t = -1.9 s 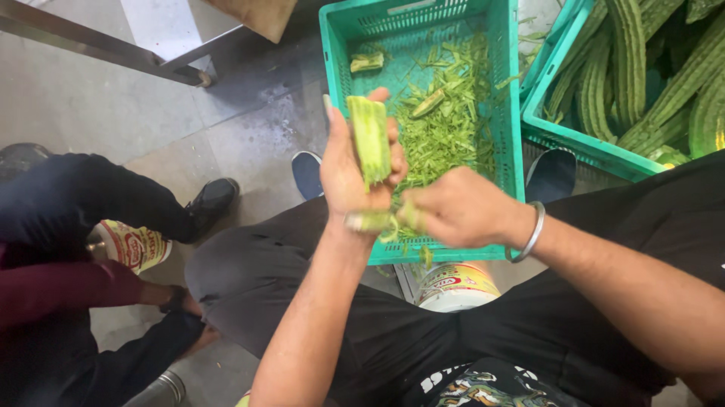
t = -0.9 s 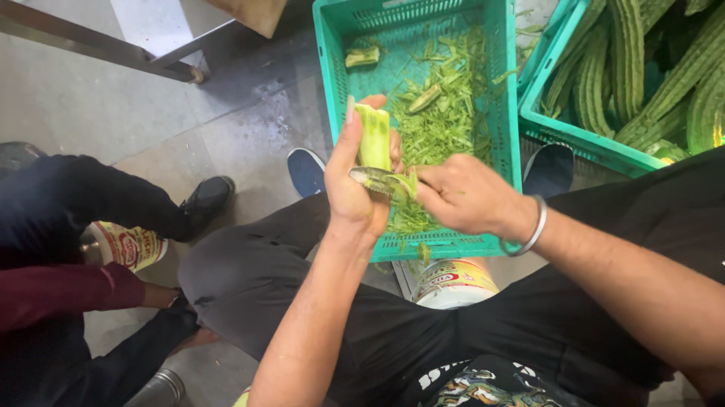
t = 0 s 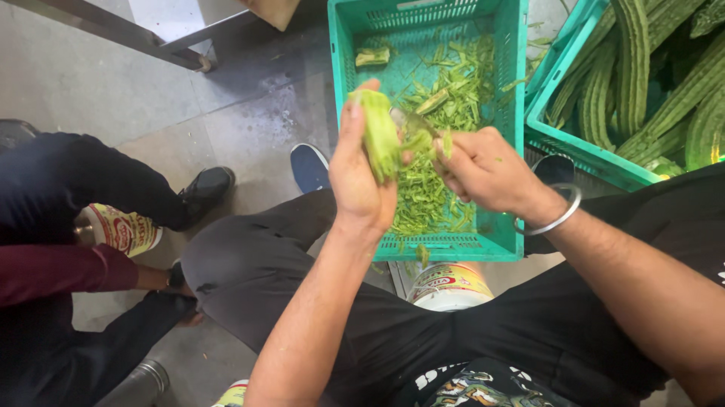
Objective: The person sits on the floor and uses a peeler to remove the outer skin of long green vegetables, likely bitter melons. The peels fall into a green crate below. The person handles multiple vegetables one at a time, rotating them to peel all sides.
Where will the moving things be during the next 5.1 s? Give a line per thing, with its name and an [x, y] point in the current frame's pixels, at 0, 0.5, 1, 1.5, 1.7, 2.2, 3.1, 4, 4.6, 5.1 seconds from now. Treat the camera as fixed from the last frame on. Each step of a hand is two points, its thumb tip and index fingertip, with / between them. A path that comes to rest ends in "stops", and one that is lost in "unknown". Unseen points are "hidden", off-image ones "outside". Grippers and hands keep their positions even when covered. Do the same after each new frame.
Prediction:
short peeled gourd piece: [378, 136] [358, 131] [364, 134] [355, 133] [356, 143] [360, 139] outside outside outside [379, 22]
green-handled peeler: [435, 137] [407, 198] [406, 193] [412, 186] [409, 177] [399, 205] [442, 150] [432, 115] [433, 129] [440, 134]
left hand: [348, 110]/[370, 87] [332, 100]/[346, 91] [321, 113]/[348, 91] [312, 114]/[344, 94] [315, 111]/[349, 98] [323, 106]/[359, 96] outside [257, 49]/[266, 25] [311, 71]/[307, 69] [416, 46]/[414, 32]
right hand: [434, 151]/[445, 182] [410, 188]/[420, 193] [408, 184]/[425, 202] [411, 183]/[426, 203] [407, 186]/[420, 198] [401, 203]/[417, 210] [444, 162]/[458, 141] [432, 135]/[440, 106] [434, 144]/[438, 118] [445, 148]/[445, 127]

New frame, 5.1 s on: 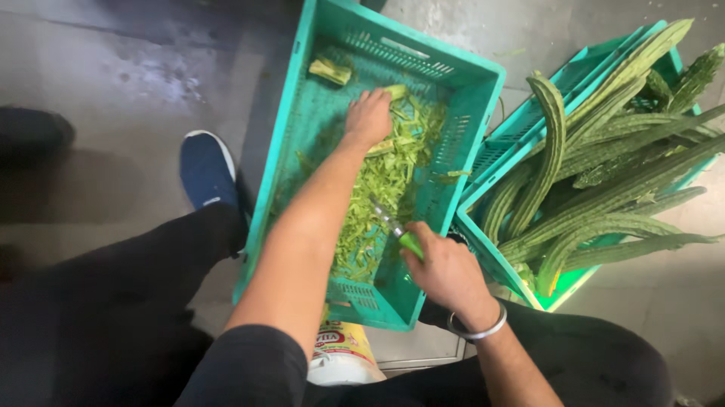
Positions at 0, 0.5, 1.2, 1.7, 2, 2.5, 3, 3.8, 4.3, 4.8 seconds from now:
green-handled peeler: [403, 235] [393, 247] [378, 272] [427, 239] [432, 236] [429, 241] [441, 244] [402, 210] [368, 205] [379, 205]
left hand: [385, 111]/[387, 96] [389, 97]/[385, 88] outside [413, 119]/[422, 41] [429, 237]/[419, 170] [420, 225]/[416, 202] [369, 171]/[358, 168] [404, 207]/[392, 216] [369, 209]/[356, 215] [376, 212]/[359, 221]
right hand: [404, 254]/[410, 230] [398, 265]/[402, 240] [378, 291]/[386, 259] [405, 265]/[420, 223] [412, 253]/[417, 222] [415, 265]/[423, 226] [430, 265]/[444, 230] [644, 343]/[672, 295] [615, 224]/[615, 226] [582, 174]/[595, 177]

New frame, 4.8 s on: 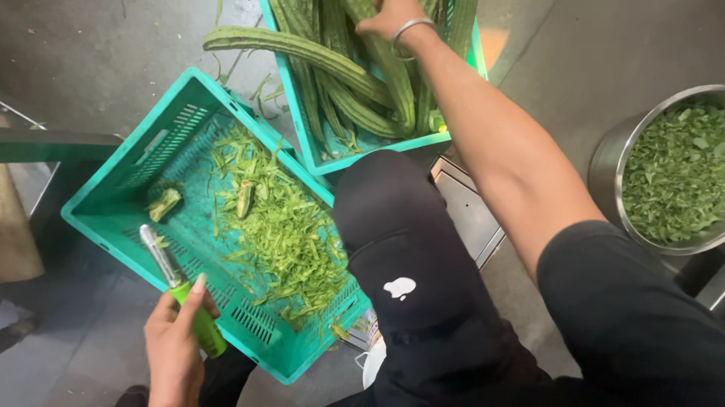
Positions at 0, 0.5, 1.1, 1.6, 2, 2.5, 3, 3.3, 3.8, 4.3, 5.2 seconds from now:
green-handled peeler: [181, 289] [173, 282] [145, 324] [244, 257] [313, 232] [323, 161] [322, 159] [317, 180] [224, 337] stops
long straight ridge gourd: [369, 25] [307, 86] [130, 263] [103, 306] [31, 236] outside outside outside [54, 371] outside [187, 360]
left hand: [200, 284]/[206, 295] [211, 265]/[214, 273] [213, 272]/[215, 269] [273, 252]/[264, 250] [331, 226]/[322, 229] [344, 166]/[316, 164] [338, 162]/[311, 160] [329, 194]/[302, 185] [224, 291]/[193, 269] [193, 296]/[180, 285] [260, 270]/[259, 269]
right hand: [356, 28]/[375, 9] [352, 35]/outside [304, 89]/[289, 27] [270, 172]/[247, 121] [217, 157]/[161, 86] [208, 92]/[202, 5] [203, 85]/[188, 12] [237, 103]/[227, 40] [200, 235]/[212, 207] [240, 268]/[216, 255] [259, 274]/[258, 260]

